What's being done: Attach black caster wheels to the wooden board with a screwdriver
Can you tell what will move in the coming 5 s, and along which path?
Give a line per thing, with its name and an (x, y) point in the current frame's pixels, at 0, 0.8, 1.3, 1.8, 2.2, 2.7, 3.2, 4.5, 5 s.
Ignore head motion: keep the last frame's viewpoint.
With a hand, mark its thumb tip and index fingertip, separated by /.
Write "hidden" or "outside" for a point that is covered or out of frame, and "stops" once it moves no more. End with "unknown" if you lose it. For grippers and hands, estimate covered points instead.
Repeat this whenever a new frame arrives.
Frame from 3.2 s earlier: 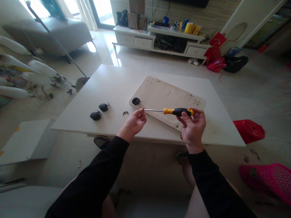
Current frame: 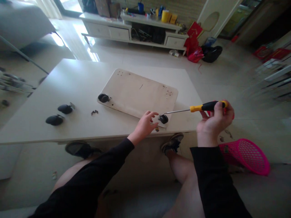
yellow and black screwdriver: (200, 108) (195, 113) (187, 112) (182, 114) (178, 116) (175, 116) (173, 116) stops
small metal screw: (165, 113) (176, 122) (170, 119) (168, 121) hidden hidden hidden hidden hidden
left hand: (159, 124)/(160, 117) (159, 125)/(167, 120) (156, 119)/(162, 114) (155, 117)/(158, 112) (156, 118)/(159, 112) (158, 118)/(161, 114) (158, 118)/(162, 116) (159, 135)/(161, 134) (162, 138)/(161, 133)
right hand: (217, 102)/(224, 102) (204, 104)/(210, 101) (193, 108)/(201, 102) (184, 110)/(192, 104) (179, 116)/(184, 108) (170, 118)/(177, 111) (176, 117)/(179, 114) (182, 117)/(181, 114) (175, 116)/(178, 115)

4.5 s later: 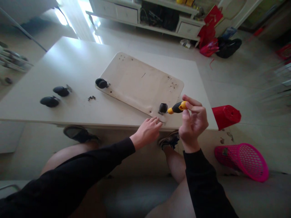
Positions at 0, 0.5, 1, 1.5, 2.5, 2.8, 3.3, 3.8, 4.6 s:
right hand: (184, 112)/(183, 108) (176, 110)/(180, 109) (178, 110)/(181, 109) (182, 111)/(182, 108) (178, 109)/(182, 111) (179, 111)/(180, 109) (181, 110)/(181, 106) (182, 110)/(180, 105) (177, 109)/(180, 106)

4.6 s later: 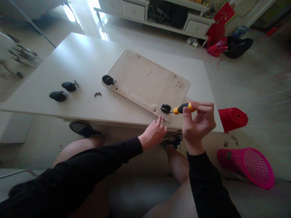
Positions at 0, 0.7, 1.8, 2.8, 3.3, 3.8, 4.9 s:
yellow and black screwdriver: (180, 110) (181, 110) (195, 115) (146, 127) (155, 151) (139, 148) (134, 143)
left hand: (164, 133)/(162, 128) (160, 120)/(162, 121) (157, 118)/(160, 114) (125, 138)/(130, 132) (127, 154)/(130, 149) (130, 152)/(134, 153) (137, 152)/(137, 142)
right hand: (185, 109)/(189, 106) (189, 110)/(192, 105) (208, 108)/(217, 102) (152, 116)/(161, 110) (166, 154)/(168, 147) (150, 154)/(151, 148) (138, 154)/(140, 150)

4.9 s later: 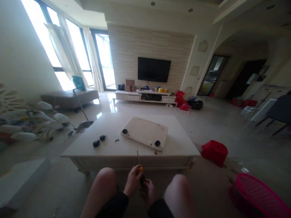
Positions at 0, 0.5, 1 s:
yellow and black screwdriver: (141, 170) (132, 177) (135, 177)
left hand: (144, 171)/(143, 168) (135, 175)/(134, 174) (137, 176)/(137, 175)
right hand: (144, 180)/(145, 182) (135, 185)/(140, 187) (141, 182)/(140, 185)

